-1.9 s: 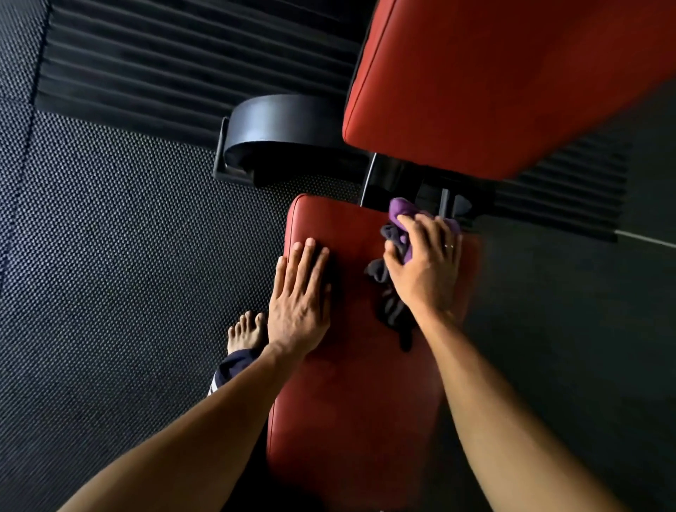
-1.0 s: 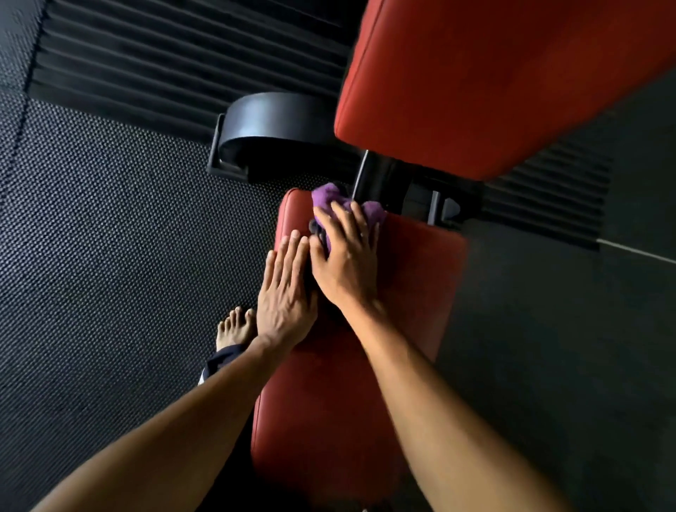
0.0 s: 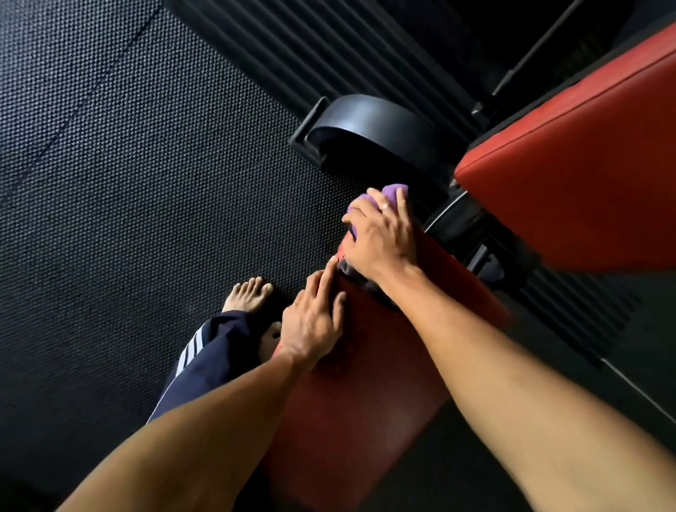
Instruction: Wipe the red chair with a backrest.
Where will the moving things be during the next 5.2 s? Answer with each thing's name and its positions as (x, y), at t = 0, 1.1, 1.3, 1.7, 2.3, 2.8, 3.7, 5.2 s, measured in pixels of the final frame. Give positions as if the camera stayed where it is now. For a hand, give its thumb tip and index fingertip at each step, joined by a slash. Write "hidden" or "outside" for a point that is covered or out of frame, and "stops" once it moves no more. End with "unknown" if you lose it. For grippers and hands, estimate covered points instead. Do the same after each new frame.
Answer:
purple and dark gray cloth: (370, 224) (362, 269) (341, 319) (354, 325) (346, 366) (317, 378) (306, 340) hidden
left hand: (342, 293)/(332, 258) (310, 331)/(295, 302) (309, 333)/(296, 304) (301, 343)/(291, 315) (299, 343)/(294, 312) (282, 345)/(295, 315) (222, 332)/(236, 309) unknown
right hand: (353, 230)/(351, 218) (338, 291)/(351, 258) (327, 342)/(333, 312) (321, 346)/(341, 318) (318, 367)/(345, 347) (303, 364)/(336, 363) (256, 354)/(312, 325) unknown

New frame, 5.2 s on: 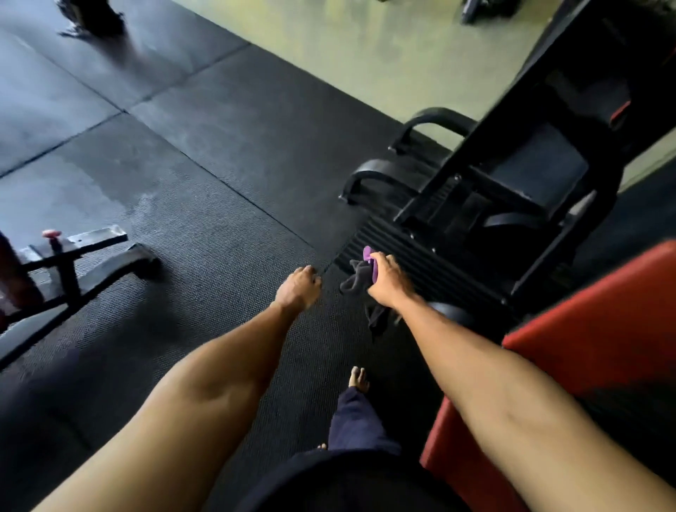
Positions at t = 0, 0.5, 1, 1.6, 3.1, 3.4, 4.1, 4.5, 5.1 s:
purple and dark gray cloth: (368, 278) (313, 174) (255, 72) (217, 16) outside outside outside outside outside
left hand: (318, 277)/(315, 273) (257, 168)/(253, 168) (209, 71)/(206, 70) (188, 20)/(185, 24) outside outside outside outside outside
right hand: (375, 292)/(370, 264) (326, 173)/(309, 158) (266, 71)/(250, 62) (227, 15)/(210, 7) outside outside outside outside outside

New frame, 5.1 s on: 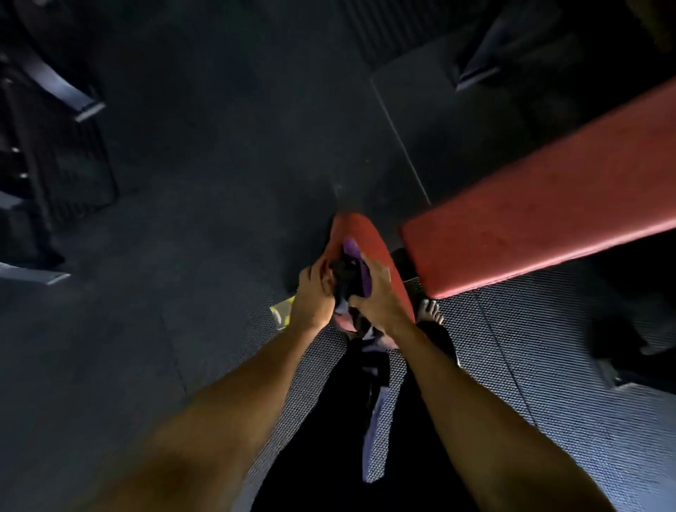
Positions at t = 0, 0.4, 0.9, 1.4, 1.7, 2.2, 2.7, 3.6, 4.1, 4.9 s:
purple and dark gray cloth: (352, 277) (338, 256) (336, 243) (349, 216) (354, 230) (378, 232) (357, 257) (378, 258) (377, 280) (346, 278)
left hand: (327, 275)/(328, 263) (320, 259)/(324, 253) stops
right hand: (351, 299)/(362, 260) (329, 257)/(330, 244) (327, 243)/(328, 234) (348, 210)/(353, 203) (349, 241)/(361, 229) (374, 229)/(387, 230) (351, 271)/(365, 255) (370, 263)/(386, 258) (368, 283)/(385, 277) (338, 289)/(348, 274)

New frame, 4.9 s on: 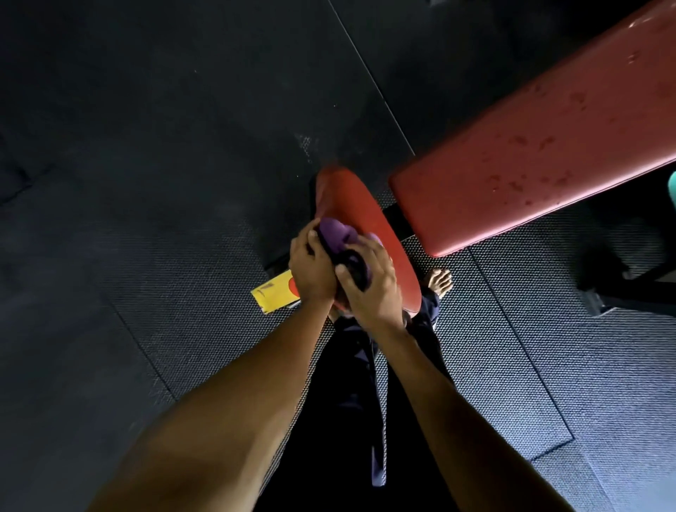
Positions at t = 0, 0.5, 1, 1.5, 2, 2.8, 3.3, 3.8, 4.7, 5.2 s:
purple and dark gray cloth: (346, 251) (400, 273) (414, 288) (409, 273) (373, 215) (392, 236) (413, 201) (428, 161) (447, 162) (421, 203)
left hand: (310, 234)/(318, 225) (317, 233)/(323, 223) (360, 252)/(358, 231) (373, 250)/(365, 223) (373, 250)/(361, 228) (373, 251)/(362, 222) (388, 233)/(374, 208) (391, 227)/(378, 202) (397, 219)/(379, 198) (396, 217)/(381, 193)
right hand: (340, 267)/(347, 245) (391, 270)/(405, 267) (412, 276)/(429, 284) (403, 264)/(418, 265) (370, 224)/(374, 216) (387, 237)/(384, 226) (424, 237)/(412, 200) (427, 172)/(424, 144) (456, 181)/(441, 162) (442, 236)/(420, 222)

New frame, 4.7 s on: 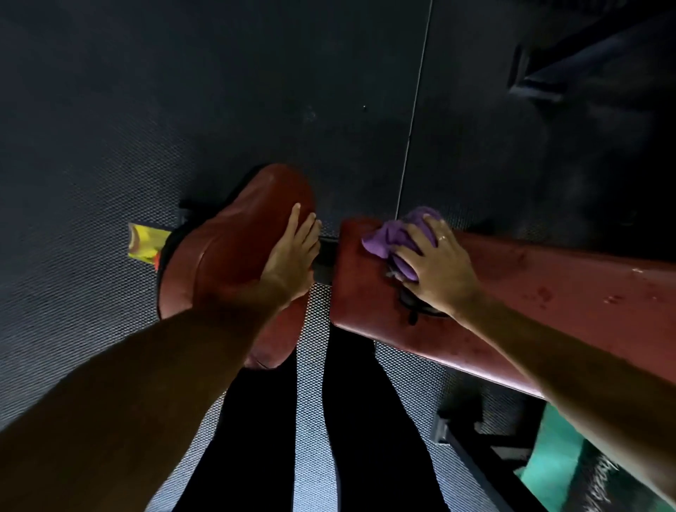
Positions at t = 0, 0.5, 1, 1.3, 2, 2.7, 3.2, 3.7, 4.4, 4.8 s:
purple and dark gray cloth: (405, 251) (356, 268) (354, 257) (382, 280) (384, 309) (381, 300) (436, 262) (441, 243) (454, 245) (422, 249)
left hand: (320, 268)/(320, 233) (320, 266)/(325, 231) (318, 307)/(321, 267) (312, 320)/(316, 278) (306, 325)/(315, 287) (321, 315)/(326, 281) (366, 289)/(352, 258) (393, 267)/(375, 239) stops
right hand: (398, 275)/(399, 247) (351, 313)/(342, 285) (335, 306)/(337, 263) (373, 324)/(378, 274) (387, 338)/(373, 302) (379, 335)/(375, 299) (430, 308)/(424, 257) (440, 266)/(453, 209) (454, 266)/(461, 216) (403, 282)/(418, 229)

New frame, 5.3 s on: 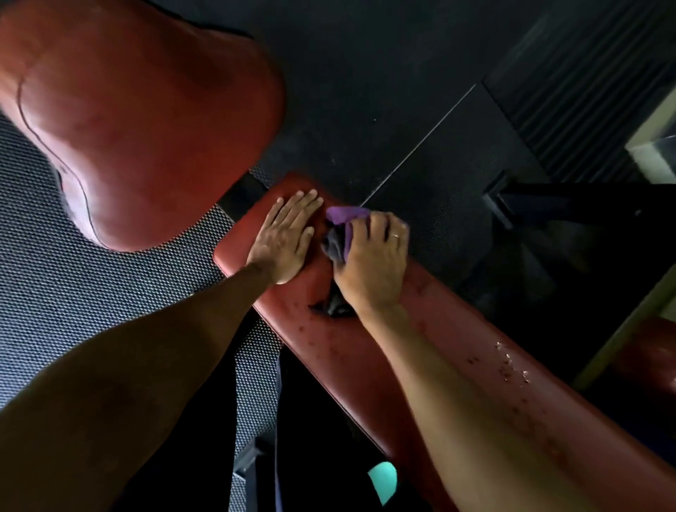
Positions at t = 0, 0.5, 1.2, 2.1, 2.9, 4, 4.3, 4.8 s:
purple and dark gray cloth: (346, 245) (350, 271) (309, 294) (324, 336) (381, 360) (499, 379) (432, 285) (500, 348)
left hand: (306, 226)/(314, 198) (278, 261)/(281, 233) (269, 270)/(276, 240) (280, 278)/(279, 243) (325, 306)/(323, 269) (401, 332)/(394, 290) stops
right hand: (337, 260)/(360, 232) (335, 309)/(348, 272) (286, 309)/(307, 277) (332, 375)/(328, 328) (350, 402)/(368, 349) (469, 414)/(498, 356) (416, 311)/(447, 266) (475, 369)/(513, 322)

